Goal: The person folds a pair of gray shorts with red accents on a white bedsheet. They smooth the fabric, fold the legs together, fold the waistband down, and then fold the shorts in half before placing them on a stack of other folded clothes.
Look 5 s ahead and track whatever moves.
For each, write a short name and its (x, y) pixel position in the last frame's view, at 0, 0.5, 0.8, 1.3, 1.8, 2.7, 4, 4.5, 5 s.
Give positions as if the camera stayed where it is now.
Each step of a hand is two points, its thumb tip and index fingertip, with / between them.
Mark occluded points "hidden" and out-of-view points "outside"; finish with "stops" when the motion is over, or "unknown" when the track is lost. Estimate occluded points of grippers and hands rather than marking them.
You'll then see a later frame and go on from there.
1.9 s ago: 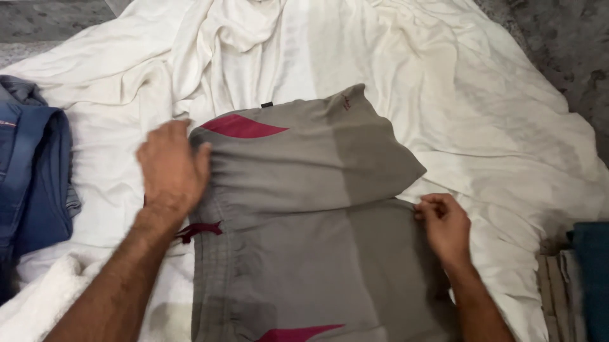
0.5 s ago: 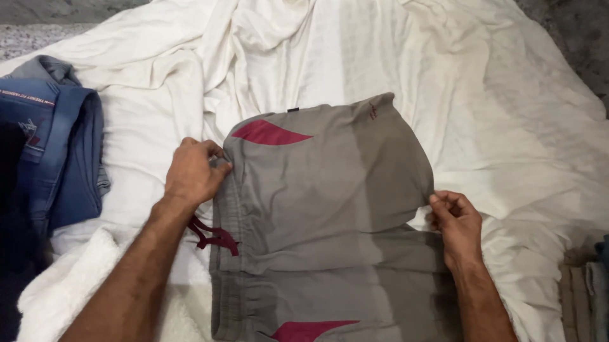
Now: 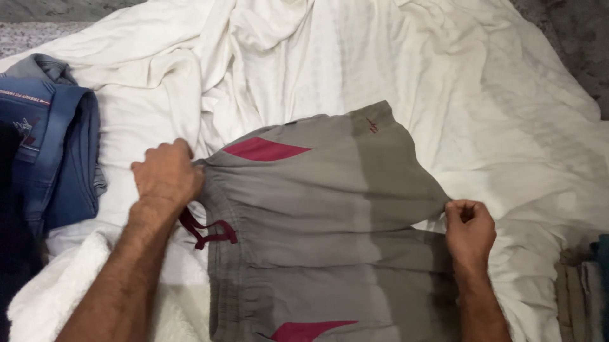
gray shorts with red accents: (328, 237) (337, 229) (334, 217) (357, 213) (348, 223) (353, 234) (351, 233) (348, 231) (344, 211)
left hand: (198, 170)/(188, 162) (201, 173)/(196, 163) (204, 145)/(200, 135) (216, 121)/(218, 102) (277, 170)/(265, 134) (274, 238)/(276, 233) (254, 151)/(253, 119) (248, 122)/(247, 119) (207, 78)/(203, 81)
right hand: (451, 203)/(455, 204) (399, 111)/(395, 94) (428, 105)/(431, 104) (546, 129)/(558, 125) (461, 184)/(469, 178) (442, 213)/(445, 212) (400, 182)/(416, 156) (436, 142)/(440, 122) (446, 100)/(451, 95)

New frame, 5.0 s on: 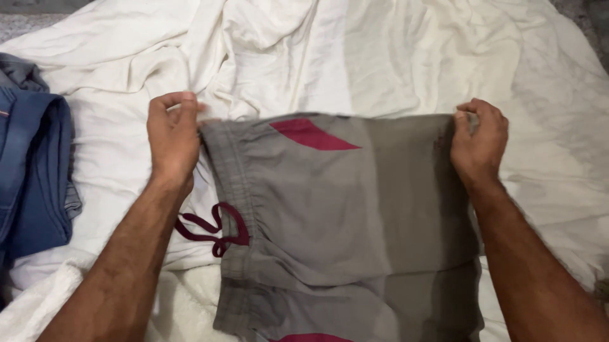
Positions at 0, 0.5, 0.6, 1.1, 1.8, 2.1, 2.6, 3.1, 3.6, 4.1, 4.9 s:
gray shorts with red accents: (347, 237) (338, 237) (338, 237) (338, 237) (338, 237) (338, 237) (338, 237) (344, 240) (336, 241) (344, 240) (359, 244)
left hand: (193, 97)/(190, 100) (284, 176)/(268, 136) (278, 173)/(262, 133) (302, 198)/(291, 164) (279, 214)/(265, 170) (294, 241)/(285, 193) (267, 331)/(270, 265) (249, 314)/(222, 293) (211, 322)/(213, 299) outside/(223, 294) outside/(247, 336)
right hand: (459, 116)/(464, 110) (377, 157)/(396, 128) (386, 155)/(406, 126) (393, 176)/(411, 148) (422, 216)/(446, 190) (412, 269)/(430, 233) (424, 312)/(434, 279) outside/(417, 338) (449, 333)/(450, 336) (459, 314)/(467, 314) (516, 323)/(515, 309)

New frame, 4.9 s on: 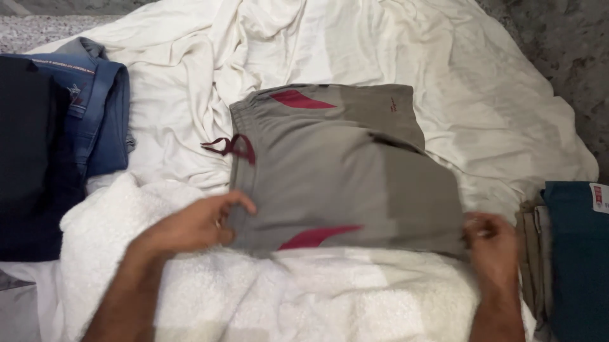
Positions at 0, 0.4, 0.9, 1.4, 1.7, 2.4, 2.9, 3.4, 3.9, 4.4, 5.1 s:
gray shorts with red accents: (343, 171) (336, 174) (334, 171) (333, 174) (340, 165) (350, 179) (349, 178) (338, 177) (353, 181) (348, 176) (346, 172)
left hand: (231, 230)/(251, 204) (258, 219)/(243, 212) (250, 204)/(258, 182) (264, 239)/(268, 210) (296, 236)/(306, 199) (256, 170)/(250, 148) (261, 163)/(256, 150) (238, 155)/(224, 126) (308, 209)/(310, 191) (265, 157)/(252, 153) (257, 149)/(244, 154)
right hand: (468, 228)/(469, 219) (432, 237)/(444, 244) (445, 217)/(452, 222) (447, 235)/(448, 222) (350, 240)/(361, 208) (321, 276)/(314, 259) (298, 287)/(307, 249) (391, 231)/(390, 216) (357, 217)/(381, 203) (406, 221)/(410, 209) (371, 230)/(395, 204)

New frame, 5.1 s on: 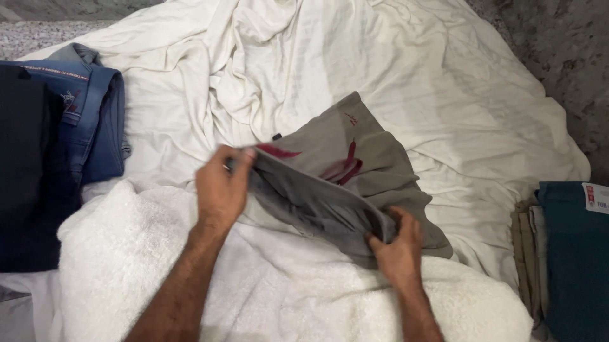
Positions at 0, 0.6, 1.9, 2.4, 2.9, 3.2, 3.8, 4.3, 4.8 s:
gray shorts with red accents: (343, 179) (336, 176) (457, 109) (418, 151) outside (357, 141) (354, 152) (348, 156) (336, 172)
left hand: (255, 158)/(241, 164) (235, 176)/(244, 151) unknown
right hand: (369, 235)/(393, 208) (424, 242)/(420, 202) unknown

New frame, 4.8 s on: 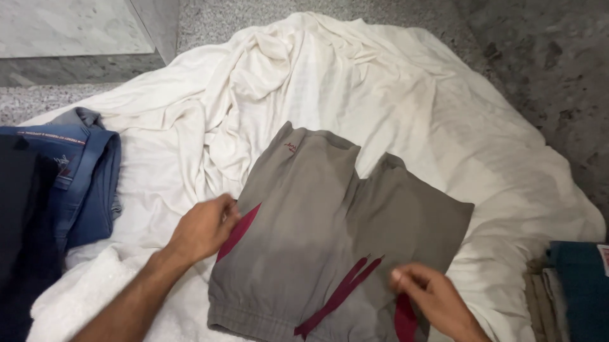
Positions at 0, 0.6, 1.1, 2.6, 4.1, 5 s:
gray shorts with red accents: (333, 242) (333, 242) (333, 242) (333, 242) (345, 241) (349, 218)
left hand: (235, 218)/(228, 218) (252, 184)/(243, 158) (274, 202)/(264, 167) (251, 119)/(246, 121) outside/(247, 273) (267, 276)/(269, 250)
right hand: (397, 276)/(395, 279) (410, 252)/(433, 236) (402, 257)/(429, 239) (403, 255)/(429, 241) outside (444, 287)/(444, 281)

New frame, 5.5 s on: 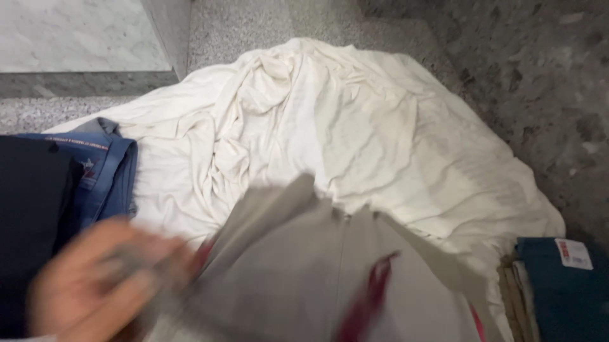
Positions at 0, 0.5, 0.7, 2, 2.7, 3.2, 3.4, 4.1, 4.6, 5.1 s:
gray shorts with red accents: (333, 271) (307, 297) (308, 311) (323, 324) (318, 295) (411, 252) (413, 223) (576, 245) (345, 238) (336, 238)
left hand: (143, 223)/(147, 202) outside/(52, 183) (211, 240)/(233, 240) (330, 255)/(342, 252) (309, 227)/(316, 207) (409, 257)/(374, 204) (437, 191)/(399, 156) (585, 331)/(525, 267) (247, 255)/(226, 251) (250, 195)/(240, 192)
right hand: (512, 309)/(516, 289) (327, 264)/(330, 245) (322, 268)/(328, 251) outside/(371, 341) outside/(397, 321) (549, 307)/outside (527, 245)/(572, 225) unknown

